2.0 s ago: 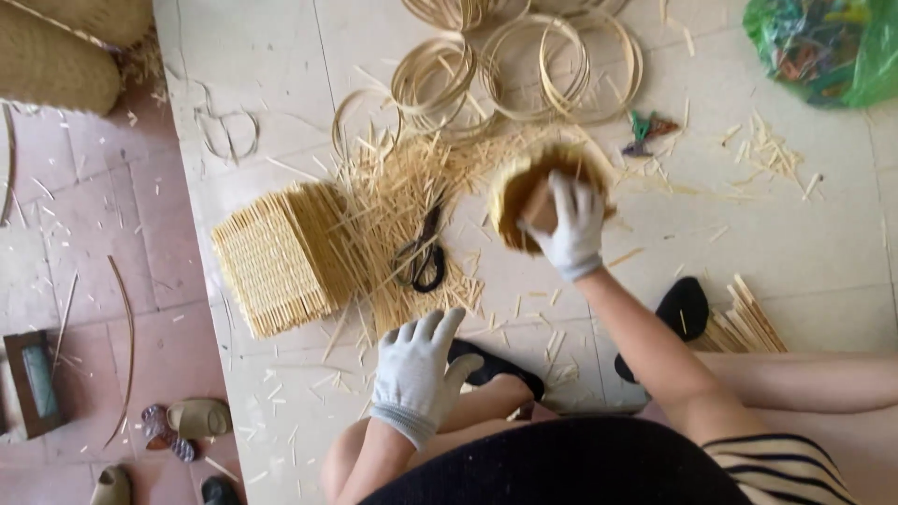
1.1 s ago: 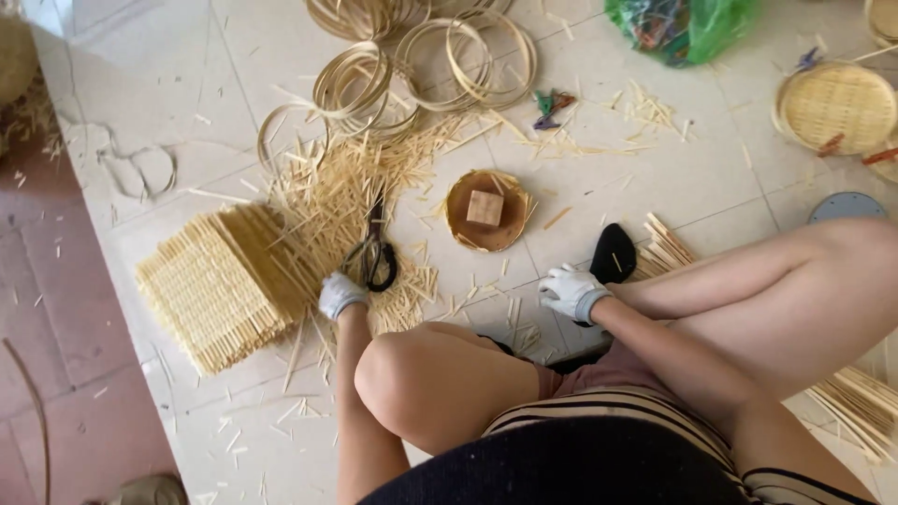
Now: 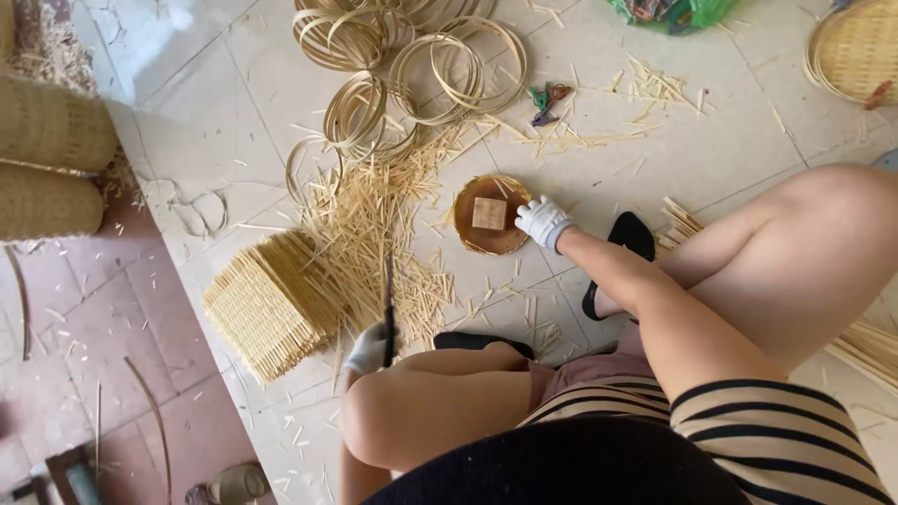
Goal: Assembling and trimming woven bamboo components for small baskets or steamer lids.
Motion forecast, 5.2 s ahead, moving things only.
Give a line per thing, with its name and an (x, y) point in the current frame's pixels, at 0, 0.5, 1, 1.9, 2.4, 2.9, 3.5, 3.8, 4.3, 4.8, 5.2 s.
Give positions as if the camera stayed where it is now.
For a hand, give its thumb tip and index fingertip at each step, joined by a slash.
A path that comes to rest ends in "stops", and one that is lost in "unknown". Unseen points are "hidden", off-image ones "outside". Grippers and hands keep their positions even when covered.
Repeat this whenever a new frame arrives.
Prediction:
black-handled scissors: (389, 320) (373, 323) (466, 289) (458, 290) (465, 286) (461, 319) (467, 301) (462, 293) (459, 309) (465, 301) (465, 314)
round wooden mold with block handle: (491, 215) (503, 227) (493, 226) (496, 215) (499, 204) (517, 181) (494, 188) (472, 201) (496, 197) (474, 210) (501, 191)
round woven bamboo tray: (492, 215) (504, 235) (499, 233) (507, 217) (514, 202) (539, 169) (513, 185) (488, 209) (516, 187) (491, 203) (527, 174)
left hand: (387, 319)/(374, 318) (423, 297)/(419, 301) (487, 287)/(475, 285) (490, 286)/(483, 296) (491, 291)/(486, 298) (494, 311)/(484, 309) (504, 304)/(496, 297) (503, 305)/(497, 294) (499, 300)/(490, 298) (507, 298)/(494, 290) (500, 312)/(495, 307)
right hand: (534, 227)/(524, 223) (522, 230)/(509, 209) (532, 222)/(512, 214) (530, 222)/(520, 173) (527, 218)/(513, 164) (565, 85)/(555, 112) (522, 119)/(534, 134) (506, 133)/(510, 150) (533, 118)/(526, 135) (504, 151)/(507, 162) (542, 99)/(525, 113)

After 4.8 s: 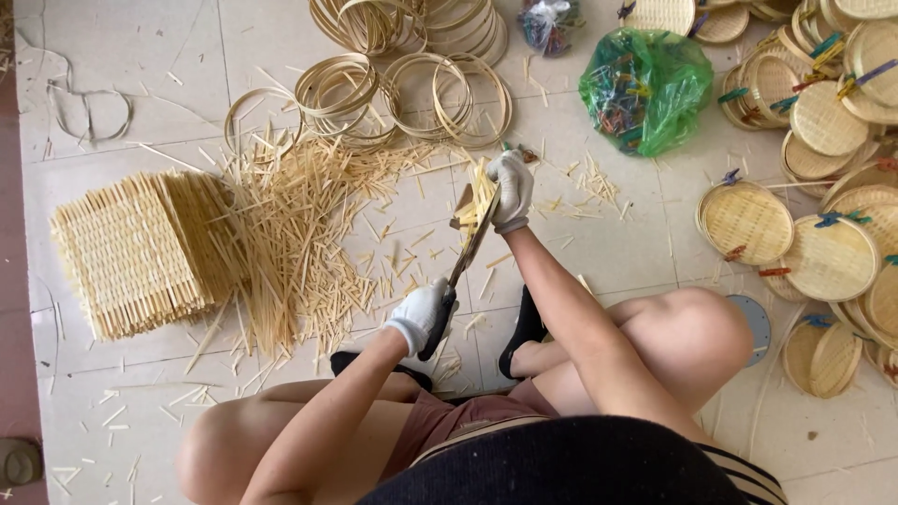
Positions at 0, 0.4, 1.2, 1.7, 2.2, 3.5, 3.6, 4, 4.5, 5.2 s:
black-handled scissors: (457, 271) (461, 278) (453, 275) (456, 270) (452, 270) (456, 266) (458, 267) (449, 260) (412, 271) (326, 267)
round wooden mold with block handle: (466, 205) (472, 207) (464, 201) (464, 208) (457, 207) (477, 193) (477, 193) (478, 189) (472, 198) (493, 197)
round woven bamboo tray: (481, 203) (497, 200) (478, 209) (483, 209) (471, 218) (495, 203) (495, 203) (492, 206) (481, 215) (501, 185)
left hand: (455, 304)/(443, 295) (449, 314)/(444, 309) (453, 309)/(442, 304) (451, 294)/(443, 277) (455, 304)/(442, 292) (457, 295)/(444, 285) (454, 294)/(442, 289) (454, 290)/(434, 282) (427, 290)/(409, 302) (343, 266)/(325, 285)
right hand: (500, 166)/(496, 178) (522, 146)/(507, 152) (498, 159)/(485, 173) (511, 156)/(498, 174) (491, 167)/(483, 185) (517, 150)/(504, 169) (517, 149)/(504, 170) (517, 147)/(506, 168) (490, 161)/(491, 182) (507, 186)/(519, 169)

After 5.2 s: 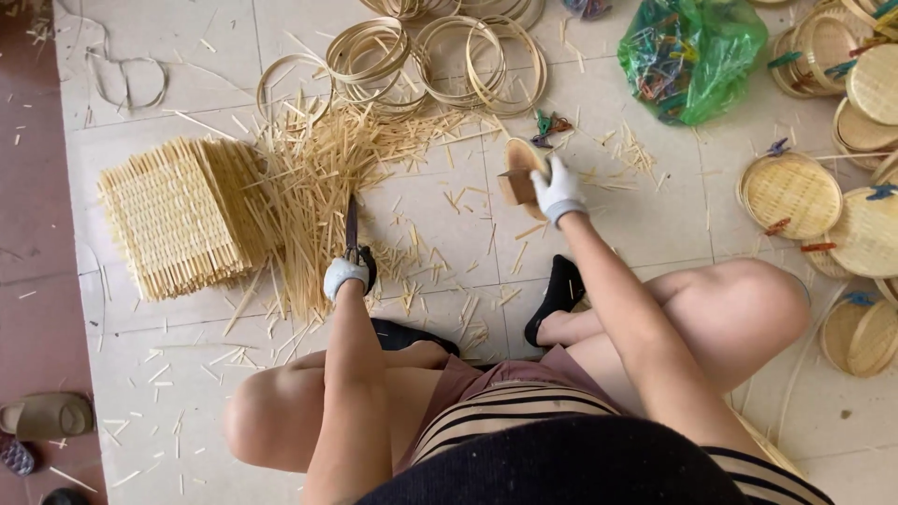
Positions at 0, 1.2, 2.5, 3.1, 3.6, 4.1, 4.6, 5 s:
black-handled scissors: (352, 250) (386, 263) (343, 273) stops
round wooden mold with block handle: (521, 184) (499, 225) (475, 261) (473, 245) (471, 247) (470, 243) (474, 224) (477, 219)
round woven bamboo tray: (529, 171) (499, 229) (472, 266) (469, 249) (467, 252) (467, 249) (460, 258) (461, 255)
left hand: (368, 250)/(351, 267) (400, 262)/(377, 249) (451, 219)/(446, 222) (451, 199)/(448, 208) (450, 205)/(457, 215) (450, 218)/(446, 204) (476, 249)/(489, 224) (480, 246)/(484, 214)
right hand: (536, 172)/(549, 154) outside (472, 213)/(481, 207) (480, 193)/(484, 203) (475, 198)/(473, 210) (478, 193)/(481, 197) (476, 210)/(477, 213) (480, 208)/(477, 208)

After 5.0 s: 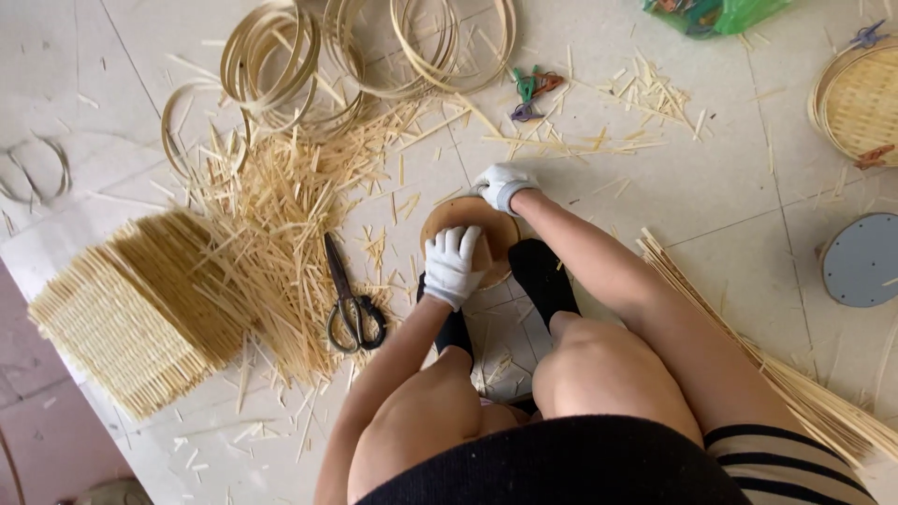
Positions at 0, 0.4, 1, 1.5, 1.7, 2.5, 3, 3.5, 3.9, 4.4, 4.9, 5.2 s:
round wooden mold with block handle: (469, 243) (326, 216) (311, 242) stops
round woven bamboo tray: (469, 244) (468, 242) (463, 253) (467, 244) (466, 244) (468, 252) (470, 256) (467, 239) (469, 251) (476, 236) stops
left hand: (483, 258)/(477, 226) (359, 213)/(292, 206) (420, 238)/(419, 238) (422, 246)/(419, 244) (420, 243)/(416, 239) (432, 229)/(427, 222) (428, 228)/(427, 222) (419, 219)/(417, 211) (427, 222)/(423, 220) (440, 249)/(429, 240) (429, 231)/(415, 221) (424, 230)/(423, 215)
right hand: (477, 190)/(474, 187) (471, 191)/(475, 190) (434, 214)/(434, 215) (473, 200)/(474, 195) (481, 197)/(483, 188) (446, 205)/(448, 203) (451, 212)/(455, 207) (490, 203)/(494, 197) (450, 203)/(451, 202) (617, 176)/(622, 169) (697, 276)/(700, 277) (628, 199)/(630, 184)

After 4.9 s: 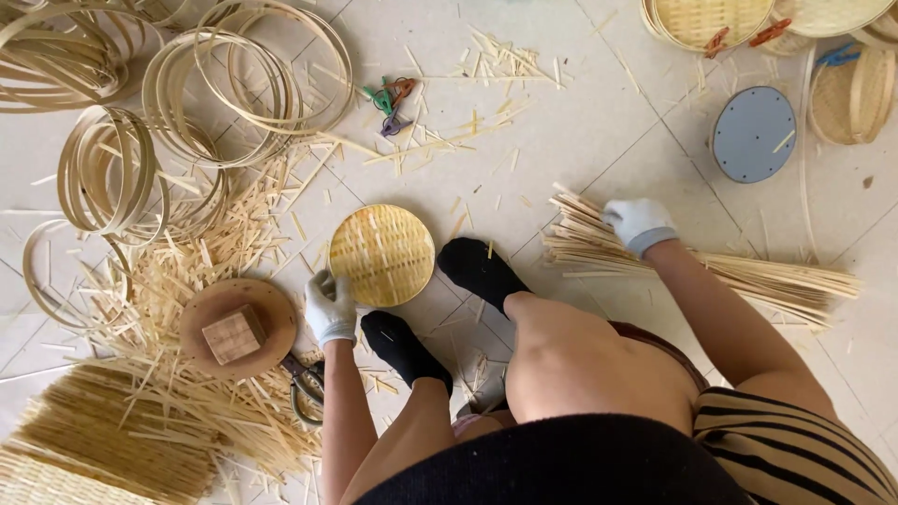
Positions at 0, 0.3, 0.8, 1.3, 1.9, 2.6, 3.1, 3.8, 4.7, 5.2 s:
round woven bamboo tray: (380, 255) (385, 260) (388, 273) (388, 276) (390, 277) (395, 276) (392, 278) (397, 276) (387, 281) (385, 272)
long thin bamboo strip: hidden (497, 171) (416, 170) (407, 158) (407, 161) (412, 159) (414, 206) (422, 224) (418, 212) (428, 193)
purple spring clip: (394, 125) (394, 125) (394, 125) (394, 125) (394, 125) (394, 125) (394, 125) (389, 136) (361, 233) (352, 238)
left hand: (341, 278)/(324, 273) (337, 278)/(330, 265) (340, 283)/(334, 273) (343, 286)/(332, 268) (354, 281)/(338, 272) (349, 272)/(344, 269) (346, 274)/(341, 265) (348, 263)/(346, 252) (346, 263)/(346, 255) (335, 265)/(333, 268)
right hand: (601, 219)/(606, 218) (504, 181)/(501, 166) (374, 224)/(369, 226) (366, 226)/(363, 227) (366, 229)/(365, 229) (367, 227)/(366, 227) (373, 236)/(366, 229) (393, 157)/(375, 140) (364, 241)/(347, 232) (396, 223)/(382, 212)

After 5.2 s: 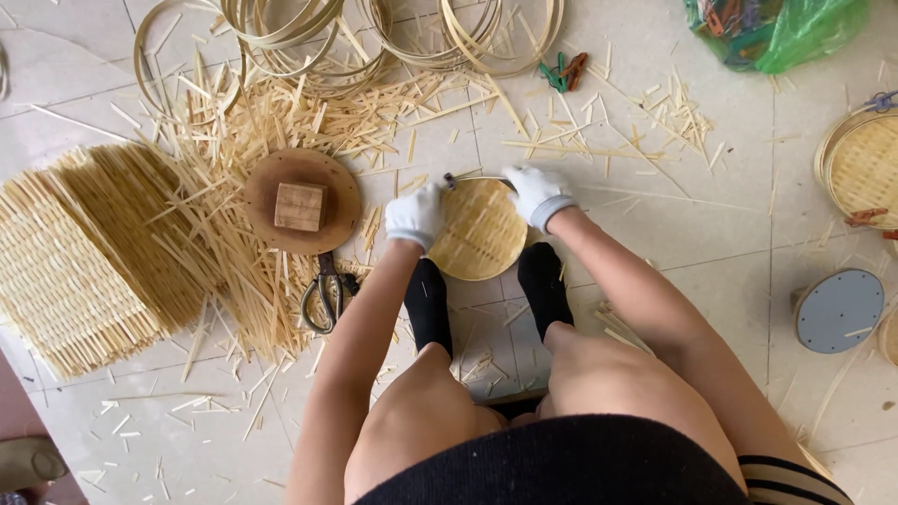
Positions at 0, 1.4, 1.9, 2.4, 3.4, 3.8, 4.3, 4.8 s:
long thin bamboo strip: (561, 184) (523, 196) (489, 164) (476, 172) (474, 176) (471, 179) (472, 170) (458, 195)
purple spring clip: (449, 181) (450, 278) (499, 271) (509, 269) hidden hidden hidden hidden
left hand: (439, 196)/(433, 198) (449, 205)/(442, 201) (432, 211)/(426, 213) (431, 238)/(438, 187) (436, 222)/(428, 193) (435, 221)/(438, 186) (438, 192)/(445, 179) (438, 216)/(434, 214)
right hand: (510, 192)/(504, 175) (482, 193)/(480, 188) (495, 158)/(506, 154) (499, 176)/(493, 170) (500, 190)/(499, 174) (499, 184)/(493, 177) (494, 172)/(499, 173) (480, 198)/(478, 191)

